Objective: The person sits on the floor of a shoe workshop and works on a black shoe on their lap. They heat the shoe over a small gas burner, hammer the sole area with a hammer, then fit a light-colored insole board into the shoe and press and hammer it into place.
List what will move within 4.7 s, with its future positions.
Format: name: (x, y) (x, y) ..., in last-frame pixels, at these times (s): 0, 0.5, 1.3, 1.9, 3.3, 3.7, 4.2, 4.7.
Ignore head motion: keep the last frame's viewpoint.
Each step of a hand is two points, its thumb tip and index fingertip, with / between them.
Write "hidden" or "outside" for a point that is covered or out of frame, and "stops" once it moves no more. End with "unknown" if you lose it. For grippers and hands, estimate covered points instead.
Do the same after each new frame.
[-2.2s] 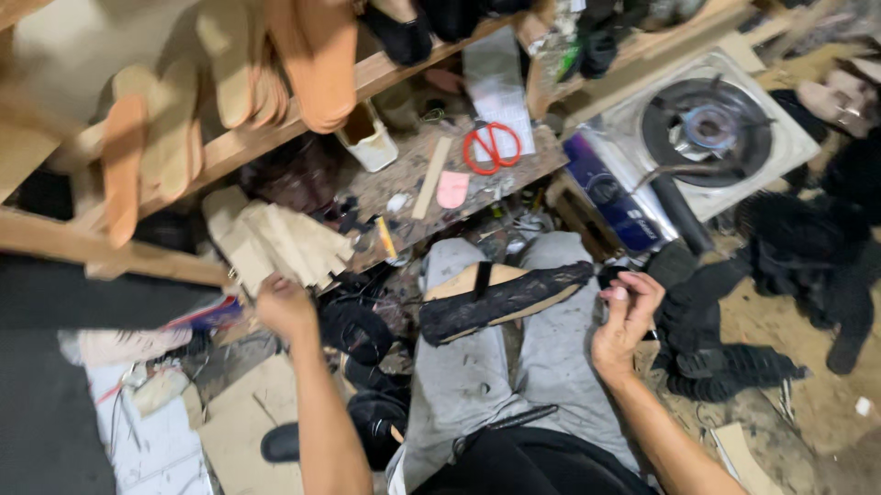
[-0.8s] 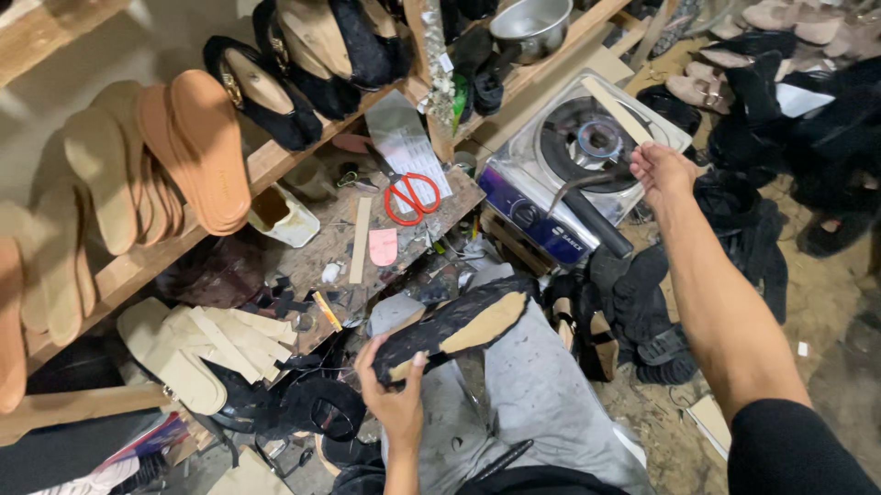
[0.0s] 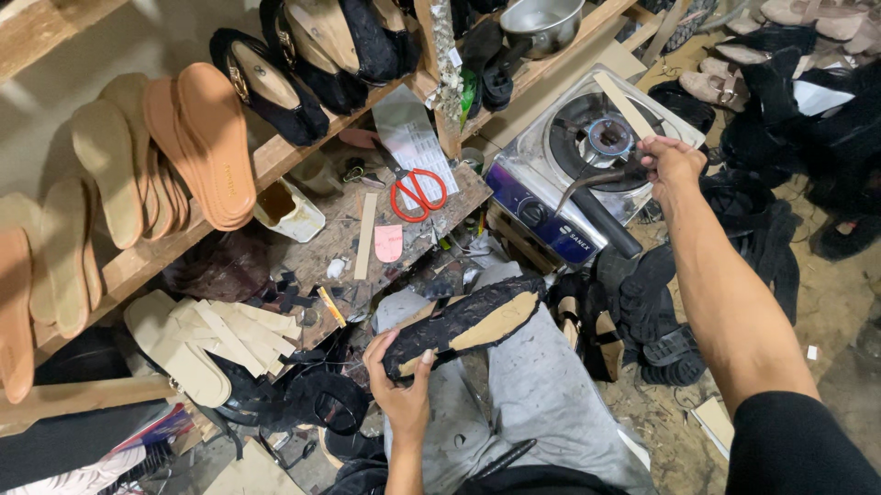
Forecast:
black shoe on a last: (463, 327) (463, 325) (461, 296) (460, 302) (465, 303) (463, 303) (461, 301) (470, 298)
beige insole board strip: (624, 106) (624, 110) (528, 182) (458, 300) stops
black-handled cobbler's hammer: (595, 212) (595, 212) (595, 212) (595, 212) (608, 400) (620, 400) (558, 311) (617, 364)
left hand: (428, 353)/(395, 334) (426, 351)/(395, 332) (393, 303)/(383, 287) (375, 310)/(389, 296) (408, 315)/(394, 301) (407, 316)/(392, 302) (406, 313)/(392, 300) (377, 313)/(395, 299)
right hand: (647, 138)/(652, 137) (645, 139)/(651, 138) (591, 213)/(590, 211) (520, 287)/(518, 283) (503, 376)/(512, 347) (545, 379)/(545, 352) (543, 342)/(548, 337) (572, 367)/(563, 361)

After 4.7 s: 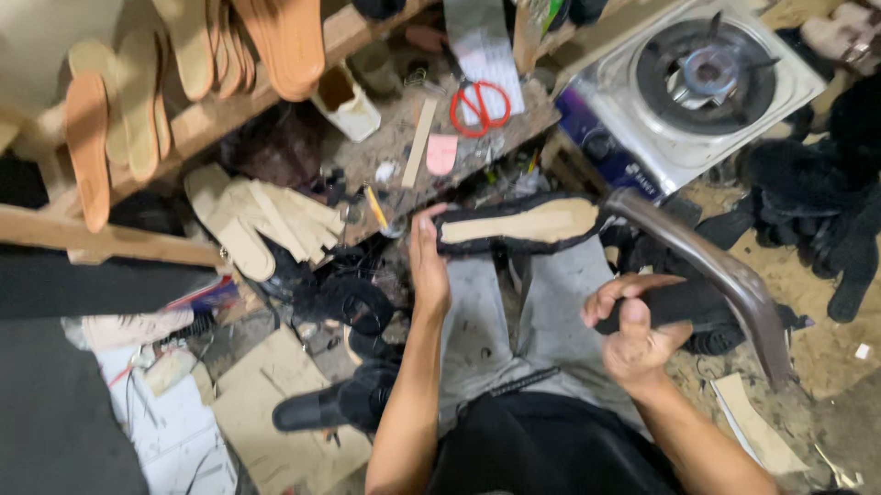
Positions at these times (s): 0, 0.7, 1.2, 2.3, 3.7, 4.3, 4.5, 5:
black shoe on a last: (520, 226) (519, 224) (516, 229) (518, 246) outside outside stops
beige insole board strip: (512, 224) (513, 224) (497, 233) (513, 255) hidden hidden hidden hidden
black-handled cobbler's hammer: (688, 296) (524, 256) (589, 308) (684, 215) (678, 150) stops
black shoe on a last: (379, 7) (379, 7) (379, 7) (379, 7) (379, 7) (379, 7) outside outside
left hand: (427, 221)/(445, 212) (419, 221)/(444, 210) (417, 225)/(444, 215) (437, 238)/(440, 222) outside outside outside outside
right hand: (630, 296)/(619, 291) (510, 284)/(521, 274) (529, 309)/(530, 294) (672, 234)/(669, 254) (539, 265)/(535, 254) stops

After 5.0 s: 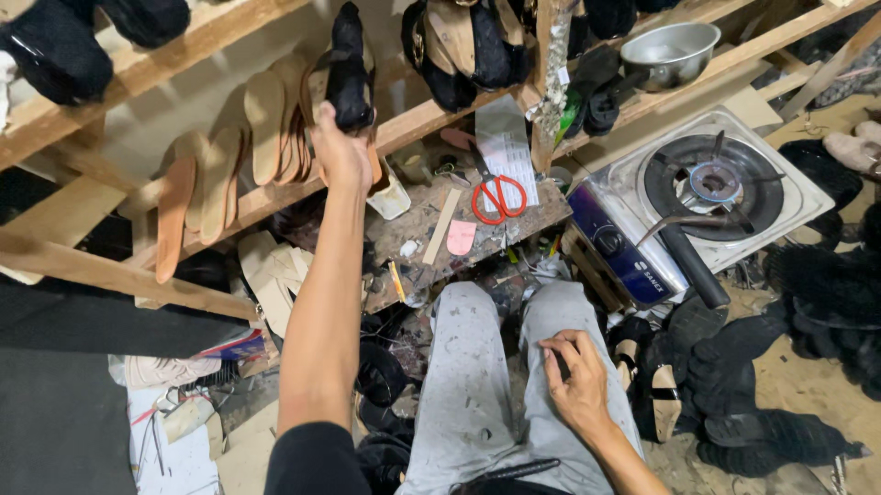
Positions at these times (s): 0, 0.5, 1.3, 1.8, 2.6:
black shoe on a last: (348, 69) (423, 214) (519, 330) stops
beige insole board strip: (442, 226) (442, 226) (442, 226) (442, 226) (419, 262)
left hand: (320, 98)/(331, 95) (354, 264)/(394, 244) (329, 287)/(306, 285) (312, 295)/(305, 281) (430, 262)/(430, 255)
right hand: (548, 352)/(545, 343) (562, 348)/(561, 337) (610, 349)/(620, 336) (607, 348)/(610, 335) (622, 334)/(626, 323)

